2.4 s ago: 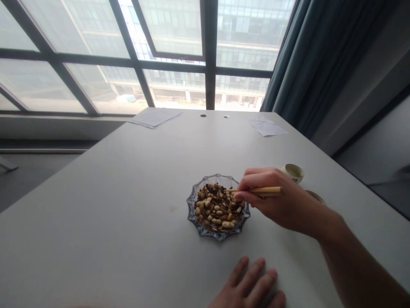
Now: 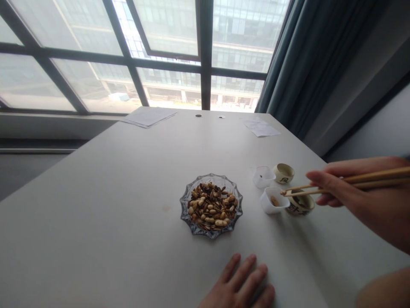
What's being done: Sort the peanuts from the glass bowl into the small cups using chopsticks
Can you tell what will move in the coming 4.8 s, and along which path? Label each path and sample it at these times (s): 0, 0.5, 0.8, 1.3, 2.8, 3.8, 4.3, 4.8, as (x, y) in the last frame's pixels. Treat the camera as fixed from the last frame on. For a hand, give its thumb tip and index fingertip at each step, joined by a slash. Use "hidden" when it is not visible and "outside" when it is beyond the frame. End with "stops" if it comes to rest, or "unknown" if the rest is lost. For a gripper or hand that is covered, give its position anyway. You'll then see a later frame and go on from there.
pair of wooden chopsticks: (349, 183) (302, 181) (299, 180) (292, 242) (268, 224) (339, 204) (262, 232) (259, 233)
left hand: (264, 301)/(270, 288) (264, 301)/(270, 288) (264, 303)/(271, 289) outside/(273, 290) outside/(274, 291) outside/(272, 287) outside/(273, 290) outside/(273, 289)
right hand: (309, 177)/(315, 182) (264, 171)/(268, 187) (267, 167)/(261, 183) (275, 226)/(262, 234) (283, 212)/(268, 215) (350, 198)/(331, 198) (271, 225)/(257, 227) (270, 229)/(251, 223)

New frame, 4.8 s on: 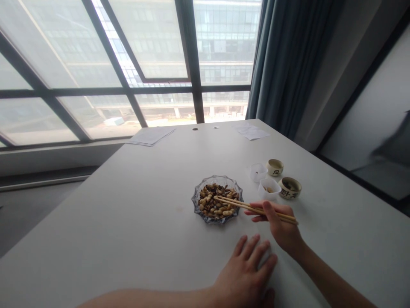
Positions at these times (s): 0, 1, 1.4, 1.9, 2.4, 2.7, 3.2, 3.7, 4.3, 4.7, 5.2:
pair of wooden chopsticks: (256, 210) (319, 187) (261, 204) (255, 204) (251, 204) (251, 206) (271, 199) (258, 213) (334, 191) (293, 195) (258, 207)
small brown nut: hidden hidden hidden hidden hidden hidden (227, 183) (247, 181) (270, 179) hidden hidden
right hand: (262, 204)/(250, 206) (329, 174)/(313, 181) (268, 198)/(258, 201) (258, 201)/(250, 202) (253, 200)/(246, 202) (252, 201)/(244, 204) (275, 191)/(265, 195) (260, 215)/(250, 213) (338, 175)/(325, 183) (305, 184)/(289, 191) (264, 200)/(254, 205)

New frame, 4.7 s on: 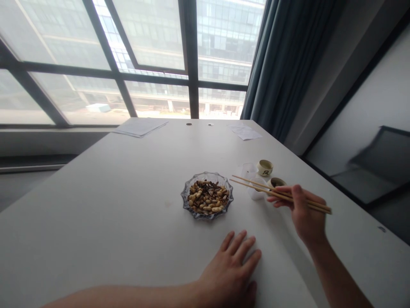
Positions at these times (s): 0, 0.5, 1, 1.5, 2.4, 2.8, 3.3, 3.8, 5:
pair of wooden chopsticks: (281, 194) (247, 205) (246, 204) (244, 205) (281, 185) (258, 196) (239, 202) (248, 198) (252, 200)
right hand: (292, 184)/(277, 190) (253, 198)/(243, 202) (248, 199)/(241, 204) (247, 200)/(240, 203) (289, 179)/(278, 182) (269, 189)/(256, 193) (243, 197)/(235, 200) (255, 190)/(245, 193) (258, 194)/(248, 197)

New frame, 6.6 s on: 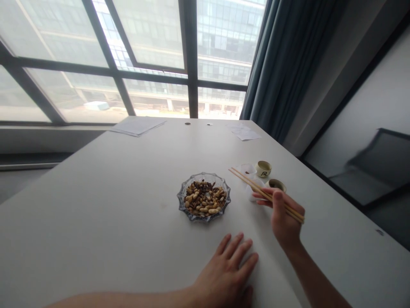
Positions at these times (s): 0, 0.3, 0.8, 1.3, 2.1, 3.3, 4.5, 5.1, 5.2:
pair of wooden chopsticks: (266, 194) (245, 204) (238, 205) (236, 204) (277, 191) (253, 198) (234, 205) (245, 198) (259, 196)
small brown nut: hidden hidden hidden hidden hidden hidden hidden (212, 175) (220, 170)
right hand: (275, 191)/(263, 190) (246, 200)/(237, 201) (238, 201)/(229, 204) (235, 203)/(228, 206) (282, 187)/(271, 187) (261, 193)/(249, 193) (235, 205)/(227, 205) (249, 198)/(239, 196) (265, 192)/(253, 191)

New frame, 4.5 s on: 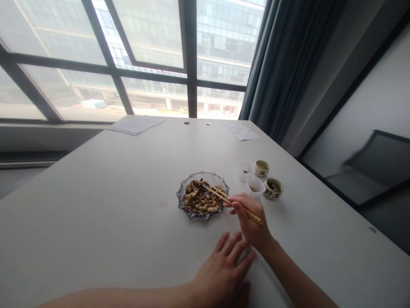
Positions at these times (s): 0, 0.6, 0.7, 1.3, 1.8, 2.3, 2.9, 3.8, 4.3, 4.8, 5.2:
pair of wooden chopsticks: (233, 204) (243, 196) (257, 195) (311, 195) (254, 203) (232, 201) (241, 197) (236, 202) (291, 194) (287, 186) (265, 193)
small brown nut: hidden (211, 174) (219, 169) hidden hidden hidden hidden hidden hidden hidden hidden
small dark nut: hidden hidden hidden hidden hidden hidden hidden (208, 188) (238, 169) (250, 169) hidden
right hand: (234, 203)/(225, 204) (248, 196)/(237, 194) (263, 191)/(252, 189) (312, 182)/(304, 188) (258, 197)/(248, 199) (231, 201)/(224, 203) (248, 191)/(236, 195) (236, 199)/(231, 207) (294, 185)/(284, 187) (293, 180)/(285, 183) (273, 188)/(262, 190)

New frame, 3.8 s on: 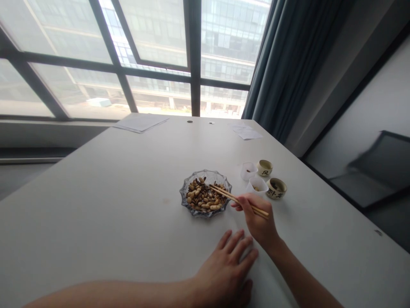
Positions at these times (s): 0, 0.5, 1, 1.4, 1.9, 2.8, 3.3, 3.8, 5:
pair of wooden chopsticks: (239, 200) (294, 193) (290, 185) (268, 192) (238, 199) (283, 184) (257, 202) (251, 207) (245, 205)
small dark nut: (211, 186) (241, 168) (253, 167) hidden hidden hidden hidden hidden hidden
right hand: (239, 197)/(234, 205) (298, 185)/(287, 186) (297, 179)/(288, 183) (277, 187)/(265, 189) (238, 197)/(230, 201) (290, 177)/(279, 180) (254, 197)/(247, 202) (247, 202)/(242, 210) (243, 200)/(236, 205)

